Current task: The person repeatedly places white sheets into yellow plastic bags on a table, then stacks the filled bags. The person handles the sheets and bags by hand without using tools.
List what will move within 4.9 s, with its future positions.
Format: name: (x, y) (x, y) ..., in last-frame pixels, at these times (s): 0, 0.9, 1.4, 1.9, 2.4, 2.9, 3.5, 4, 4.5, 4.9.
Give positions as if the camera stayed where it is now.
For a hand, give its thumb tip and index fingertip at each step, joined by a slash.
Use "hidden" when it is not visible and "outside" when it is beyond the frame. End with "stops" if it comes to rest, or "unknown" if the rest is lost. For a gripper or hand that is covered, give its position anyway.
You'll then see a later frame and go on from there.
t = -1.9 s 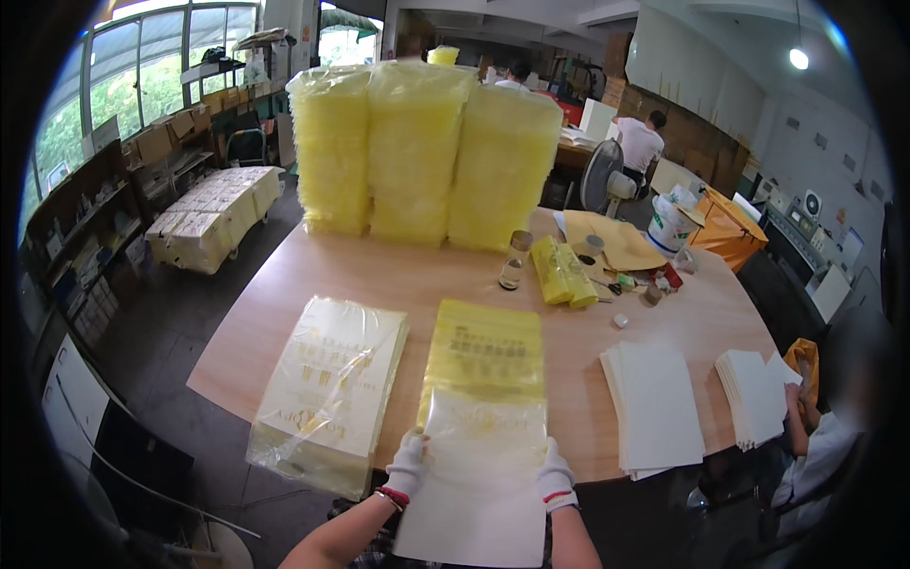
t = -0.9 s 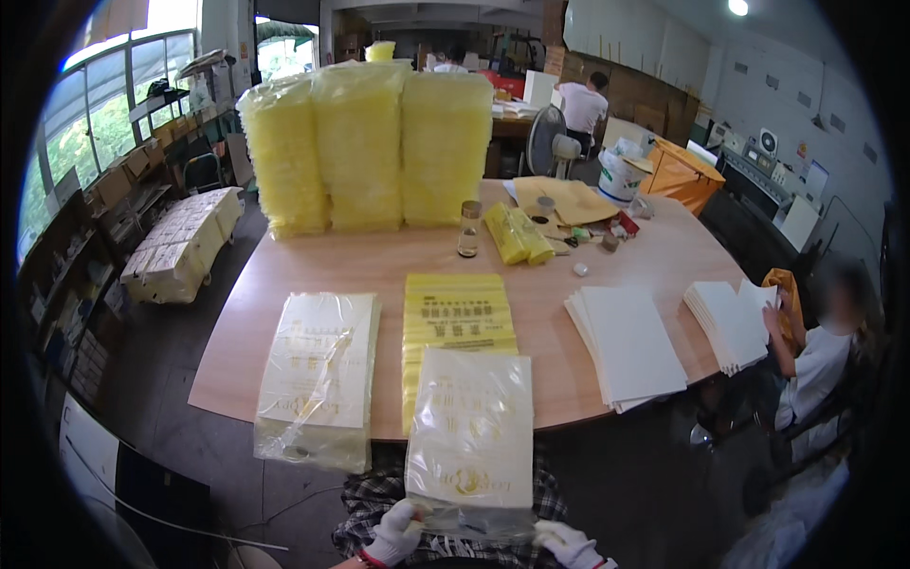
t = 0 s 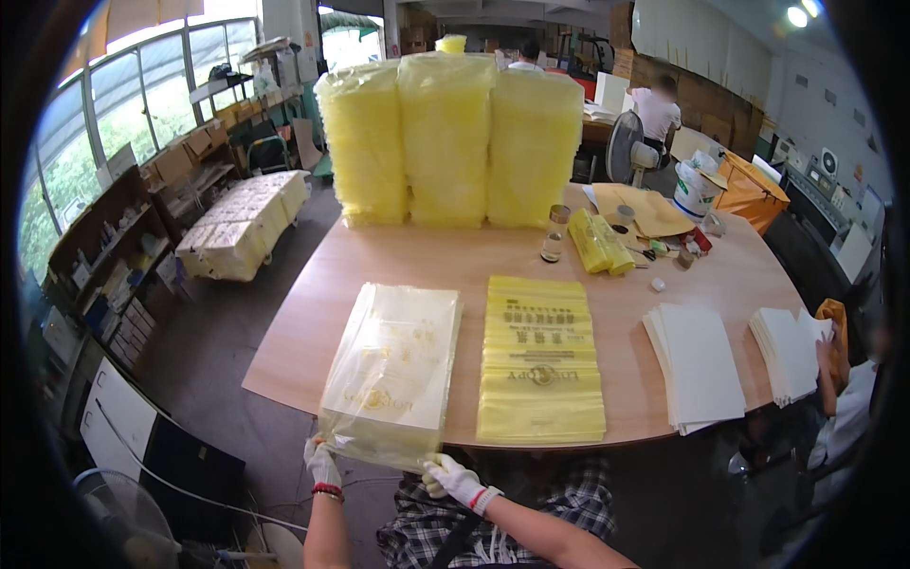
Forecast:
yellow printed plastic bag: (539, 358) (549, 354) (547, 350) (562, 352) (560, 359) (560, 359) (543, 349) (544, 364) (542, 410) (535, 469)
white paper sheet: (698, 363) (698, 363) (698, 363) (698, 363) (704, 362) (641, 441) (596, 426) (537, 452) (536, 469) (536, 467)
left hand: (324, 443)/(325, 440) (538, 410)/(533, 408) (539, 348)/(541, 343) (550, 402)/(556, 372) (588, 466)/(597, 461) (594, 473)/(595, 456) (549, 376)/(539, 354) (563, 460)/(575, 439) (483, 474)/(478, 468) (470, 561)/(478, 544)
right hand: (426, 467)/(420, 467) (547, 469)/(539, 465) (572, 409)/(592, 396) (559, 452)/(559, 440) (686, 411)/(693, 405) (679, 464)/(665, 468) (617, 485)/(620, 467) (589, 447)/(614, 422) (589, 486)/(606, 450) (561, 559)/(571, 528)

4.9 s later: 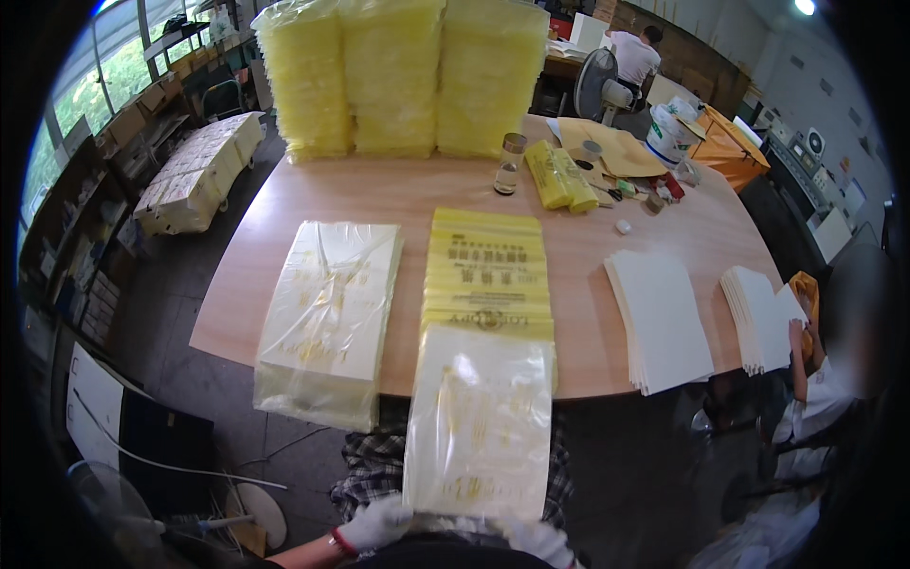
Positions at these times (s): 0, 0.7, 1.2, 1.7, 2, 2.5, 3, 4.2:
yellow printed plastic bag: (481, 424) (377, 344) (324, 317) stops
white paper sheet: (481, 422) (379, 319) (327, 301) stops
yellow printed plastic bag: (488, 277) (488, 277) (488, 277) (485, 296) (490, 298) (487, 293) (508, 294) (496, 310)
white paper sheet: (663, 319) (663, 319) (663, 319) (663, 319) (663, 319) (663, 319) (663, 319) (577, 389)
left hand: (417, 524)/(424, 506) (317, 443)/(310, 444) (280, 423)/(278, 421) (490, 366)/(485, 358) (486, 356)/(481, 353) (479, 290)/(482, 292) (475, 344)/(482, 314) (542, 472)/(557, 434)
right hand: (513, 522)/(522, 490) (454, 404)/(444, 386) (399, 431)/(393, 428) (496, 444)/(491, 442) (496, 411)/(491, 403) (515, 357)/(532, 347) (532, 402)/(534, 392) (578, 435)/(567, 420)

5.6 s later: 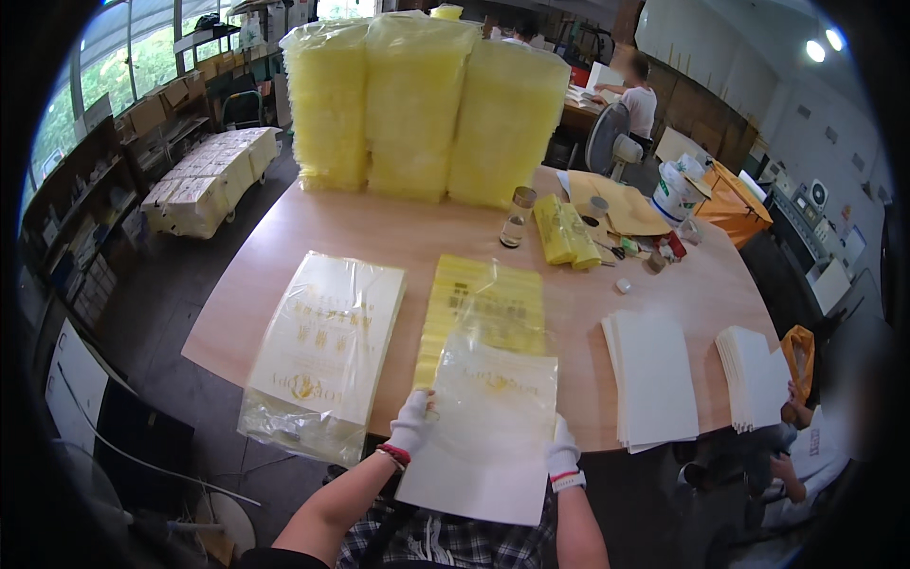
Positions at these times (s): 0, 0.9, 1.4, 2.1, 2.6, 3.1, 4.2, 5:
yellow printed plastic bag: (493, 363) (470, 461) (386, 381) (324, 355) stops
white paper sheet: (483, 434) (475, 443) (389, 361) (329, 338) stops
white paper sheet: (654, 377) (654, 377) (654, 377) (654, 377) (654, 377) (654, 377) (652, 378) (578, 448)
left hand: (433, 409)/(431, 397) (388, 531)/(392, 528) (306, 466)/(310, 474) (413, 481)/(412, 478) (474, 411)/(471, 407) (478, 352)/(485, 341) (516, 480)/(527, 471) (530, 508)/(536, 472)
right hand: (545, 432)/(557, 414) (509, 568)/(509, 550) (445, 451)/(438, 437) (448, 499)/(444, 497) (486, 465)/(482, 458) (506, 413)/(521, 409) (628, 428)/(650, 406) (577, 487)/(564, 474)

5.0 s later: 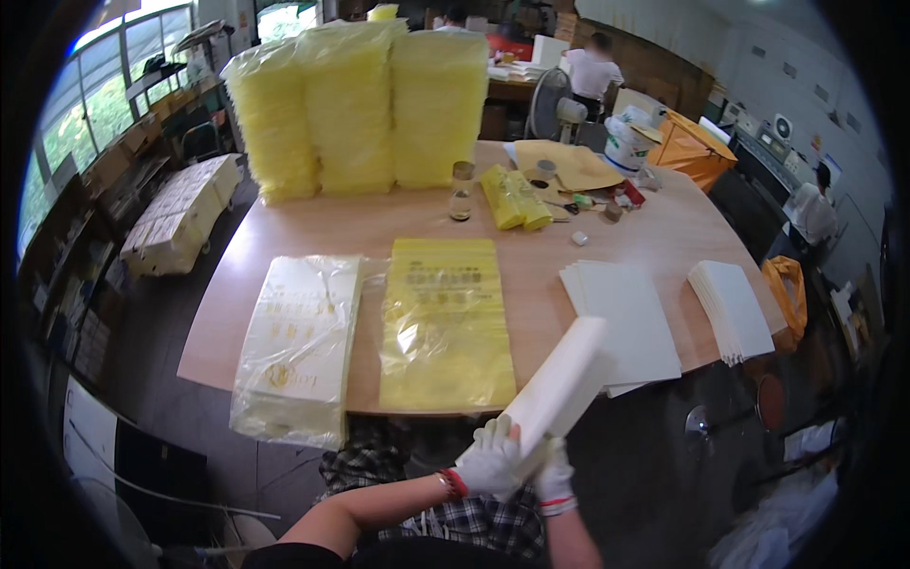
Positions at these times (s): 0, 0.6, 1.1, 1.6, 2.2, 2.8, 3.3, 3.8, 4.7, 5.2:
yellow printed plastic bag: (445, 324) (440, 317) (448, 320) (455, 370) (447, 429) (330, 332) (301, 347) stops
white paper sheet: (552, 398) (512, 390) (453, 393) (446, 439) (446, 410) (333, 313) (304, 331) stops
yellow printed plastic bag: hidden hidden hidden hidden (437, 324) (437, 324) (437, 324) (436, 315) (447, 306) (461, 297)
left hand: (514, 465)/(513, 427) (446, 328)/(453, 321) (456, 395)/(466, 373) (388, 437)/(384, 427) (369, 506)/(374, 501) (253, 420)/(264, 423) (273, 451)/(274, 450) (453, 385)/(449, 378) (461, 317)/(467, 306) (429, 361)/(435, 330)
right hand: (560, 438)/(546, 428) (538, 450)/(537, 439) (502, 370)/(516, 349) (507, 450)/(522, 411) (502, 538)/(499, 511) (394, 416)/(388, 404) (378, 446)/(373, 443) (479, 455)/(473, 453) (449, 353)/(457, 348) (558, 395)/(575, 371)

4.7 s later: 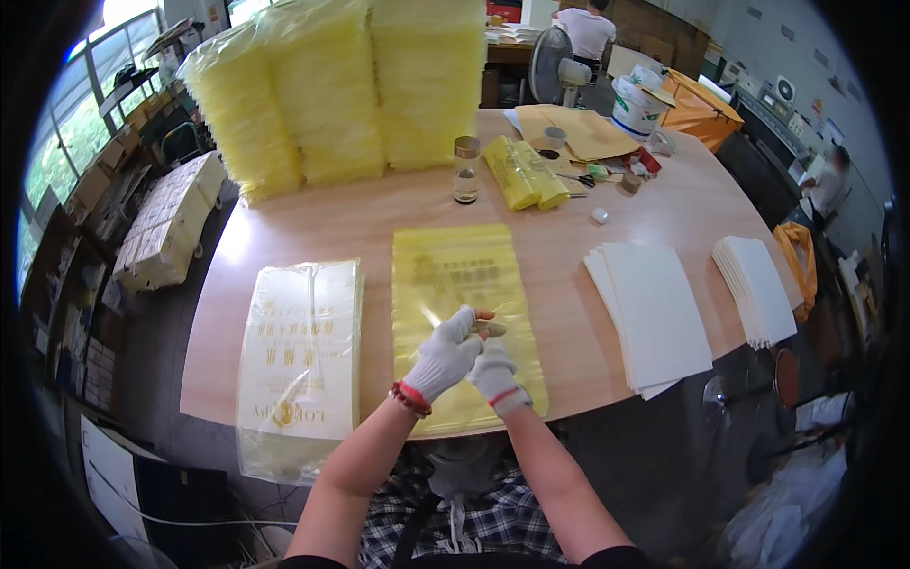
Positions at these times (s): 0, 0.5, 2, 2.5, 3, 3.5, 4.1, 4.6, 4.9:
yellow printed plastic bag: (464, 324) (482, 332) (452, 343) (462, 320) (469, 364) (476, 481) (484, 446) (301, 372) (300, 370)
white paper sheet: (653, 314) (653, 314) (614, 409) (481, 411) (476, 458) (476, 475) (483, 430) (300, 351) (300, 350)
left hand: (482, 334)/(487, 318) (451, 396)/(455, 365) (467, 372)/(468, 346) (497, 409)/(503, 385) (418, 434)/(403, 410) (429, 568)/(434, 546) (433, 539)/(432, 542) (242, 429)/(249, 431) (341, 489)/(345, 489)
right hand: (467, 364)/(475, 356) (589, 401)/(607, 374) (587, 476)/(597, 459) (534, 390)/(563, 360) (545, 430)/(557, 386) (535, 551)/(534, 529) (522, 483)/(509, 470) (349, 458)/(346, 452) (414, 482)/(406, 475)

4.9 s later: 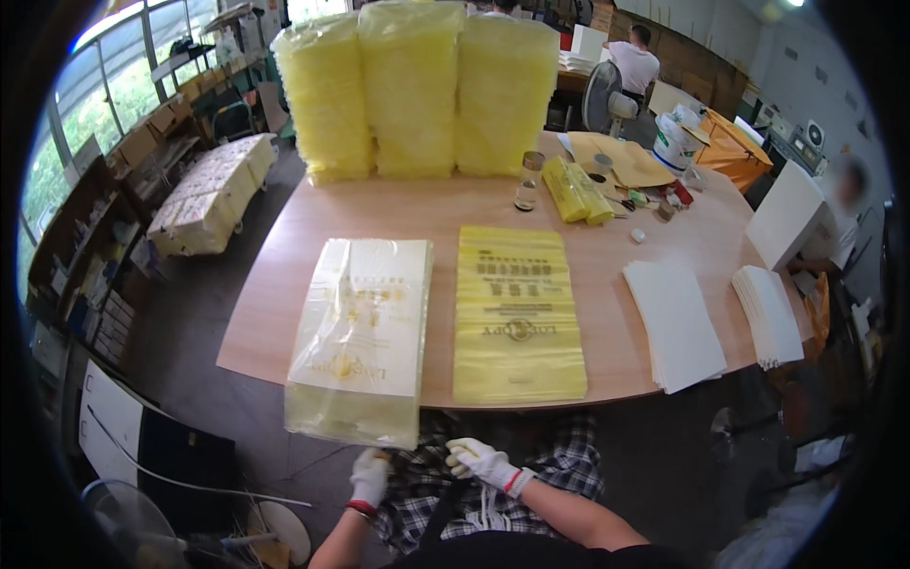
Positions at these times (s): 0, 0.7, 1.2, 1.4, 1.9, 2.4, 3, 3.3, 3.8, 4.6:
white paper sheet: (677, 323) (677, 323) (677, 323) (677, 323) (677, 323) (691, 323) (613, 398) (635, 393) (566, 414) (521, 399)
left hand: (378, 455)/(382, 455) (520, 368)/(519, 364) (521, 310)/(526, 302) (541, 315)/(544, 295) (519, 367)/(526, 332) (611, 423)/(612, 418) (580, 468)/(583, 428) (563, 380)/(561, 345) (554, 333)/(560, 328) (474, 376)/(470, 364)
right hand: (456, 451)/(447, 445) (539, 404)/(534, 399) (548, 359)/(560, 351) (512, 348)/(523, 334) (654, 398)/(676, 371) (670, 377)/(672, 373) (607, 435)/(594, 425) (619, 427)/(624, 416) (595, 457)/(603, 442) (584, 389)/(594, 355)

